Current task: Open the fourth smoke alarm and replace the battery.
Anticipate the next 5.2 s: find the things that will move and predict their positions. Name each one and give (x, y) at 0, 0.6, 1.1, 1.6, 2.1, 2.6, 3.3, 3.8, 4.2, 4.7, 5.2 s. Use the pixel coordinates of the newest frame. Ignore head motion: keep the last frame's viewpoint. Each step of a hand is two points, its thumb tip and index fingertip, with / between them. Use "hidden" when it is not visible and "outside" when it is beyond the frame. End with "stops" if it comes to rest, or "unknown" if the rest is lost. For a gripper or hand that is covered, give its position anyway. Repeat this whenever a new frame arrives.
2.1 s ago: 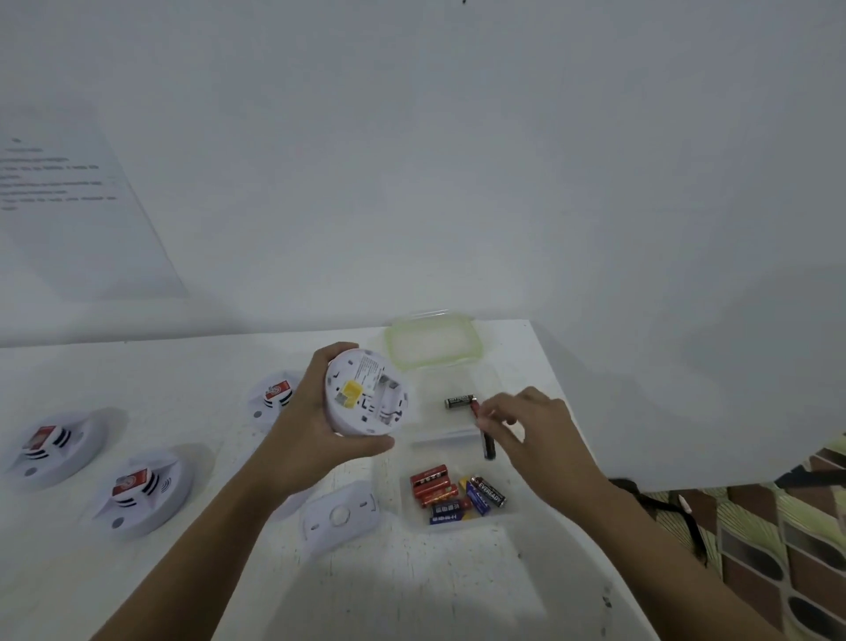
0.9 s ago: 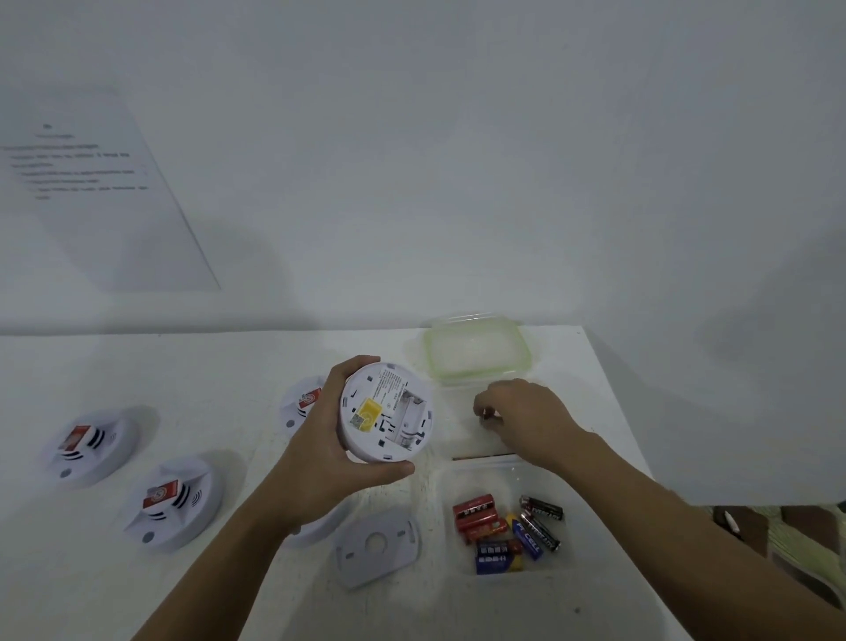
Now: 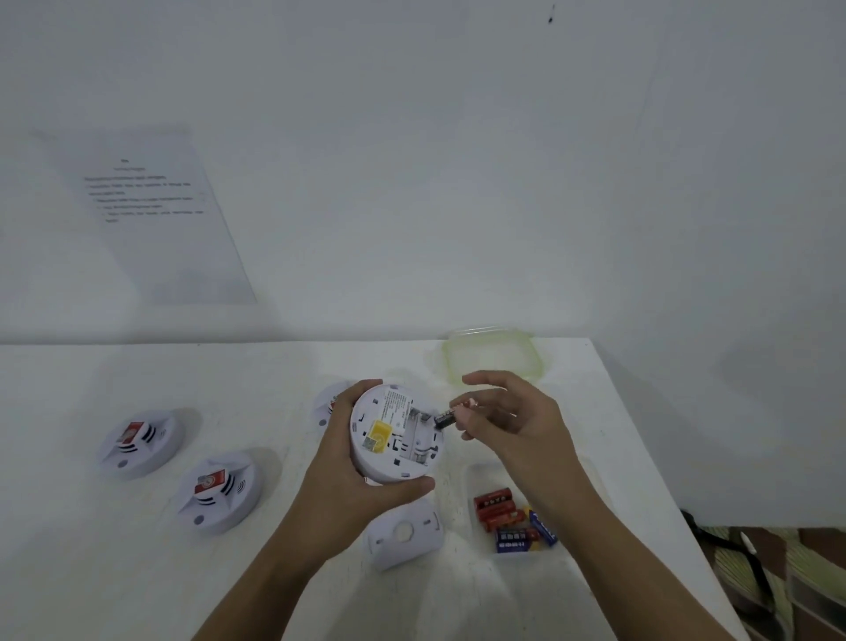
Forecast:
round white smoke alarm: (395, 432) (401, 423) (416, 424) (430, 401) (428, 394) (413, 402) (406, 427) (386, 430) (375, 446) (299, 479) (305, 468)
black and silver AA battery: (451, 416) (430, 432) (439, 435) (452, 411) (449, 404) (440, 415) hidden hidden hidden (329, 488) (334, 476)
red AA battery: hidden hidden hidden hidden (505, 409) (434, 388) (424, 431) (402, 433) (392, 451) (314, 483) (320, 471)
left hand: (430, 486)/(390, 391) (437, 475)/(398, 382) (445, 478)/(416, 383) (450, 454)/(429, 362) (450, 442)/(425, 358) (438, 456)/(416, 368) (432, 484)/(411, 386) (412, 487)/(390, 384) (398, 506)/(382, 399) (326, 545)/(299, 429) (329, 532)/(307, 419)
right hand: (461, 409)/(463, 384) (430, 414)/(428, 402) (445, 413)/(434, 439) (541, 415)/(540, 411) (500, 396)/(499, 395) (450, 383)/(440, 367) (421, 448)/(429, 377) (397, 454)/(414, 407) (384, 477)/(410, 425) (371, 490)/(380, 478) (396, 570)/(388, 509)

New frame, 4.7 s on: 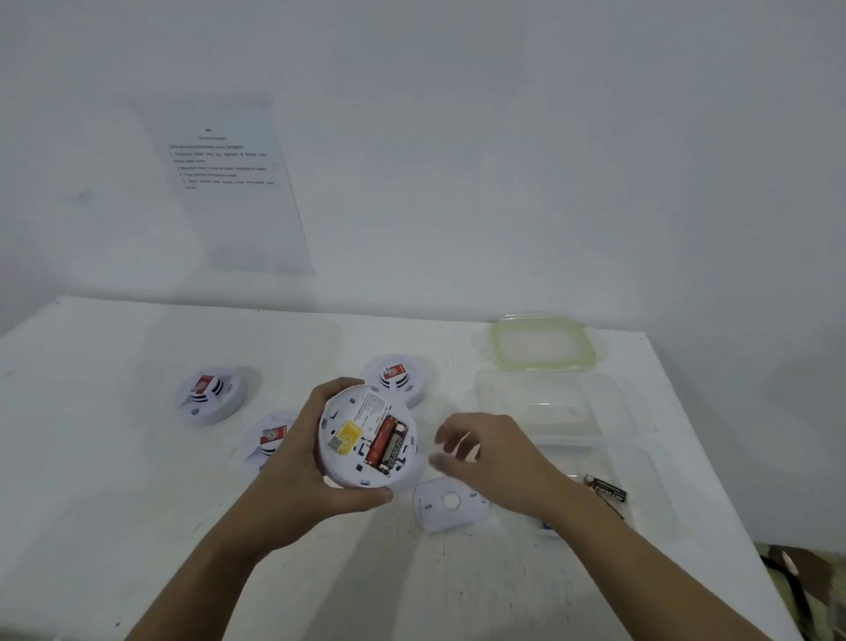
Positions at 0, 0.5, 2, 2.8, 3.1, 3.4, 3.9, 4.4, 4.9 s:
round white smoke alarm: (368, 436) (372, 427) (429, 383) (424, 372) (429, 376) (429, 370) (436, 366) (432, 372) (438, 405)
white alarm back plate: (452, 502) (438, 503) (429, 383) (427, 369) (432, 373) (431, 367) (439, 364) (445, 372) hidden
left hand: (390, 499)/(368, 390) (393, 487)/(375, 382) (450, 435)/(432, 340) (449, 420)/(417, 330) (456, 424)/(425, 334) (457, 414)/(425, 326) (465, 408)/(427, 323) (470, 420)/(434, 323) (470, 460)/(453, 346)
right hand: (428, 455)/(436, 446) (444, 534)/(438, 477) (434, 359)/(426, 346) (422, 394)/(444, 339) (416, 391)/(435, 343) (412, 383)/(423, 332) (417, 377)/(449, 333) (428, 374)/(441, 332) (447, 370)/(425, 372)

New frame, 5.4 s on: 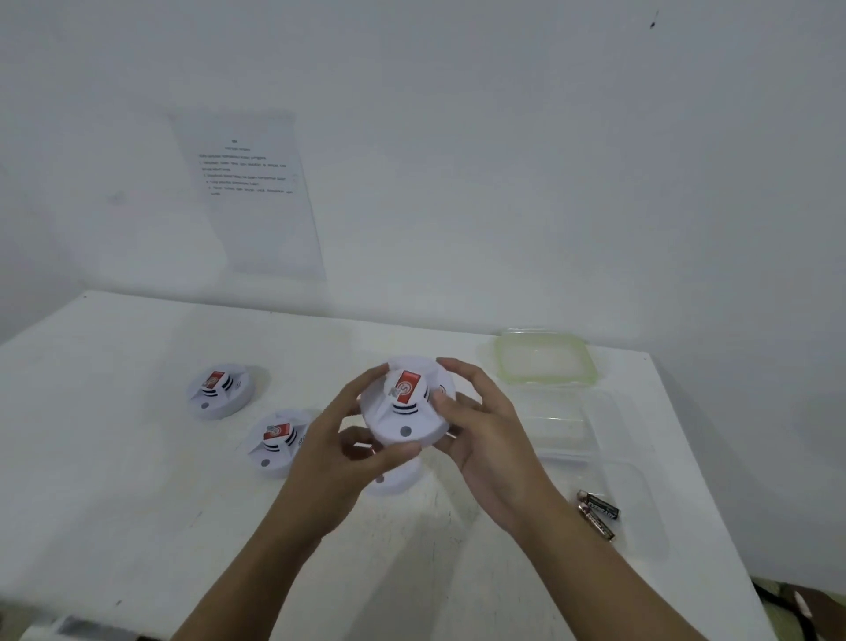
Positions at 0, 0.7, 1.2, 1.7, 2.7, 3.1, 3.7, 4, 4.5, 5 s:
round white smoke alarm: (407, 400) (288, 350) (274, 350) (278, 351) (283, 337) (283, 339) (287, 339) stops
left hand: (426, 445)/(389, 369) (280, 374)/(287, 321) (263, 373)/(274, 327) (264, 374)/(276, 326) (270, 361)/(281, 313) (268, 363)/(280, 314) (269, 361)/(281, 311) (271, 362)/(283, 312) stops
right hand: (436, 395)/(433, 364) (312, 346)/(307, 321) (271, 377)/(290, 327) (281, 373)/(297, 330) (286, 361)/(300, 317) (286, 363)/(299, 317) (290, 363)/(305, 319) stops

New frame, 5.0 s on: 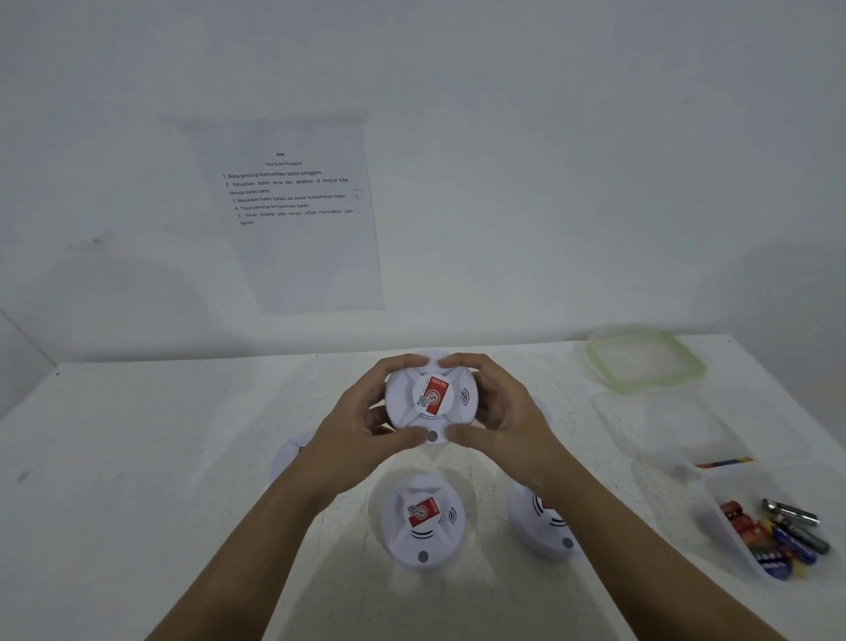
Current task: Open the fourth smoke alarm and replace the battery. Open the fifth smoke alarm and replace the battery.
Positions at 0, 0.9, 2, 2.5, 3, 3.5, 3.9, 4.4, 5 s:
round white smoke alarm: (431, 398) (422, 420) stops
round white smoke alarm: (288, 455) (288, 455) (299, 466) (344, 409) (561, 429) (720, 474) (758, 562) (753, 537) (737, 548)
white alarm back plate: hidden hidden hidden hidden (561, 425) (683, 461) (713, 539) (707, 511) (692, 524)
left hand: (430, 432)/(424, 367) (413, 426)/(407, 396) (320, 500)/(301, 431) (360, 441)/(339, 361) (541, 446)/(529, 374) (711, 542)/(652, 416) (758, 626)/(673, 478) (742, 591)/(678, 456) (725, 607)/(685, 471)
right hand: (442, 429)/(446, 371) (425, 428)/(423, 398) (307, 502)/(315, 455) (368, 412)/(378, 364) (555, 406)/(548, 375) (682, 458)/(676, 411) (713, 571)/(701, 489) (707, 555)/(692, 455) (685, 567)/(660, 476)

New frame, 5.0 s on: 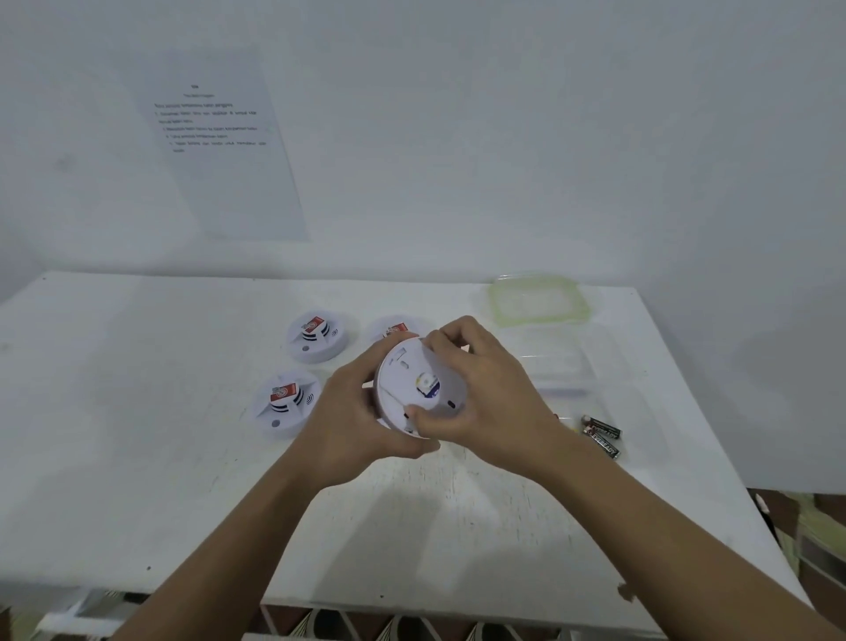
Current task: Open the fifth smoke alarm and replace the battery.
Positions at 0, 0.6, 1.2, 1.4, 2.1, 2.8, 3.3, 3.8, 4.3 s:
round white smoke alarm: (420, 387) (429, 379) (439, 382) (440, 386) (438, 374) (436, 393) (430, 389) (419, 373) (433, 388)
white alarm back plate: (427, 385) (435, 377) (445, 378) (446, 382) (448, 371) (444, 390) (439, 385) (429, 370) (443, 385)
left hand: (437, 444)/(429, 345) (445, 436)/(441, 339) (454, 448)/(452, 345) (455, 449)/(455, 348) (466, 428)/(450, 324) (456, 444)/(449, 352) (448, 436)/(441, 345) (445, 425)/(434, 337) (450, 442)/(453, 354)
right hand: (406, 410)/(418, 352) (416, 402)/(426, 348) (424, 409)/(434, 358) (426, 409)/(431, 359) (425, 389)/(442, 335) (421, 410)/(437, 367) (422, 404)/(430, 352) (437, 395)/(440, 363) (444, 427)/(447, 360)

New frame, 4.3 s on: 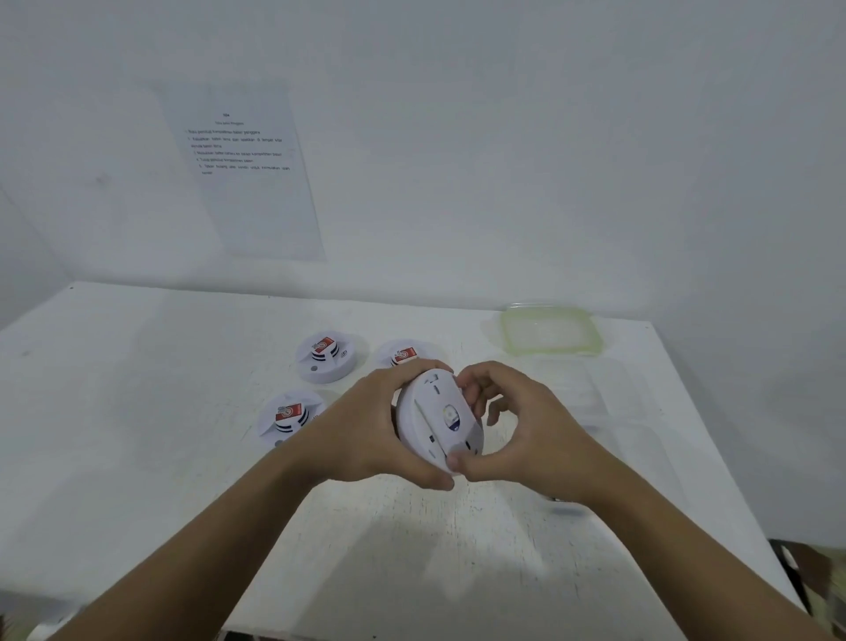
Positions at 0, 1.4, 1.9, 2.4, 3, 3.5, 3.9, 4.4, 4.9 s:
round white smoke alarm: (438, 419) (382, 424) (382, 438) (421, 396) (475, 393) (511, 382) (507, 395) (520, 398) (540, 418)
white alarm back plate: (448, 416) (457, 420) (447, 492) stops
black AA battery: hidden (404, 437) (403, 454) (449, 413) (498, 410) (535, 396) (531, 410) (610, 420) hidden
left hand: (452, 476)/(460, 385) (403, 478)/(383, 381) (399, 495)/(384, 398) (442, 460)/(420, 352) (496, 453)/(474, 349) (530, 439)/(509, 346) (533, 453)/(510, 355) (541, 455)/(520, 363) (557, 474)/(541, 383)
right hand: (447, 460)/(454, 390) (471, 412)/(448, 403) (469, 477)/(445, 455) (466, 405)/(459, 384) (496, 408)/(507, 393) (530, 386)/(549, 377) (529, 391)/(542, 386) (611, 405)/(619, 410) (600, 468)/(592, 467)

